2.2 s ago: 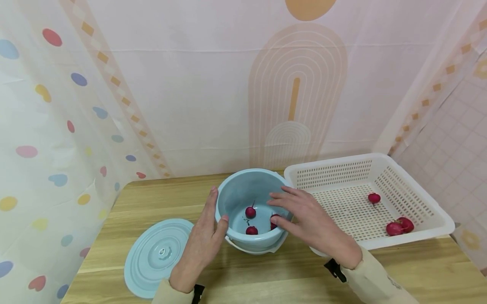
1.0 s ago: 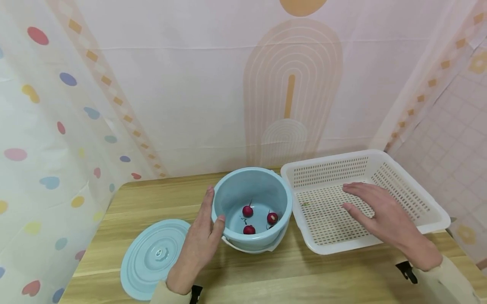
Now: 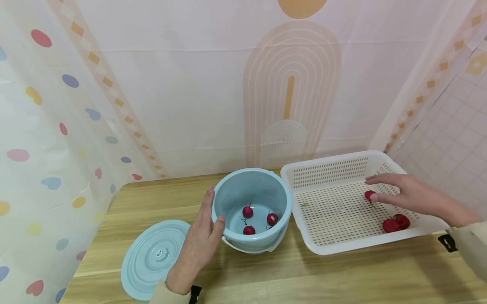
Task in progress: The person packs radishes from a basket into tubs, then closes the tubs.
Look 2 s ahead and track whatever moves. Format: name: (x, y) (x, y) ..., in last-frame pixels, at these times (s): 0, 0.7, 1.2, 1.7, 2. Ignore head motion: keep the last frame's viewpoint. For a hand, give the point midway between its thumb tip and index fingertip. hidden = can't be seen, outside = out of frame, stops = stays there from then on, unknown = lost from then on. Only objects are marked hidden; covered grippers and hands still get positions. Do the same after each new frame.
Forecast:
small round red radish: (369, 195) (369, 195) (369, 195) (360, 195) (352, 203)
right hand: (356, 190) (353, 181) (352, 184) (348, 191) (341, 195)

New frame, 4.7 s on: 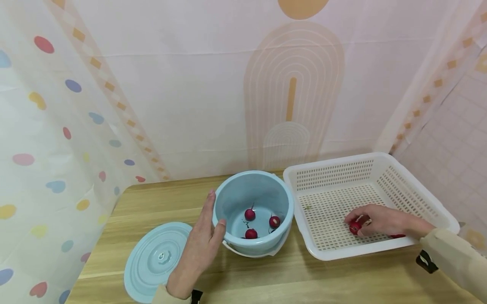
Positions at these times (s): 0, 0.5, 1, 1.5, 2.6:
small round red radish: hidden (356, 223) (359, 211) (356, 203) (324, 193)

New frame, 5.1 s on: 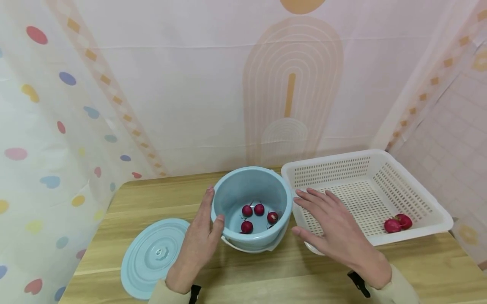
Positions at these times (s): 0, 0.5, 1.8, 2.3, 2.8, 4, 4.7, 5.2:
round red radish: (392, 226) (392, 226) (392, 226) (392, 226) (377, 226) (375, 218) (370, 205) (357, 199)
right hand: (281, 213) (312, 211) (372, 207) (369, 211) (359, 211) (358, 217) (355, 204) (347, 199)

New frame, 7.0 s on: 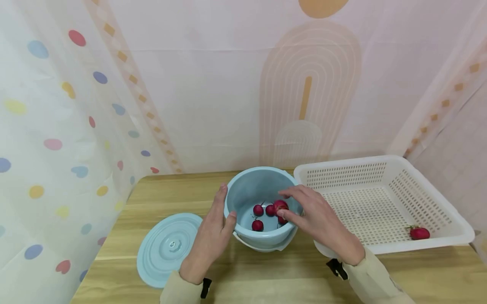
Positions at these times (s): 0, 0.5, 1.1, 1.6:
round red radish: (280, 207) (245, 222) stops
right hand: (267, 204) (274, 203) (304, 204) (339, 203)

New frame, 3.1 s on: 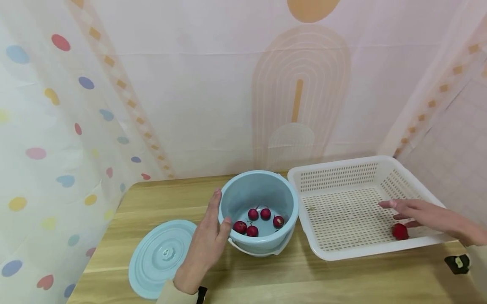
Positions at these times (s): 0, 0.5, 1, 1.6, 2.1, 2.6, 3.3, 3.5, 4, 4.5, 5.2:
oval red radish with green stem: (400, 231) (369, 219) (363, 216) (368, 222) (372, 215) (376, 208) (363, 204) (361, 203) (340, 203) (306, 203) (277, 207)
right hand: (374, 204) (364, 213) (350, 212) (349, 223) (356, 215) (360, 208) (349, 207) (346, 205) (327, 204) (292, 205) (263, 209)

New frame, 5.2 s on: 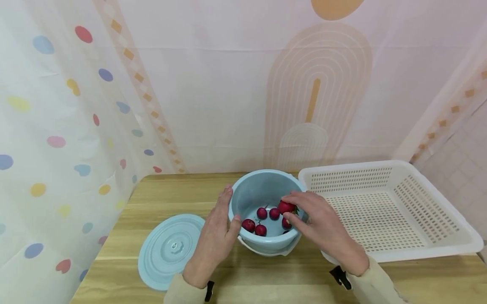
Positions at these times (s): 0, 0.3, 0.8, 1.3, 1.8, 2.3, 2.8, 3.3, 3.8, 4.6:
oval red radish with green stem: (287, 207) (260, 218) stops
left hand: (225, 200) (225, 200) (224, 199) (208, 201) (176, 209) (151, 219) (141, 224) (133, 231) (134, 237) (139, 241)
right hand: (272, 208) (272, 205) (290, 209) (297, 210) (287, 214) (258, 225) (222, 241) (193, 254) (184, 256) (190, 241)

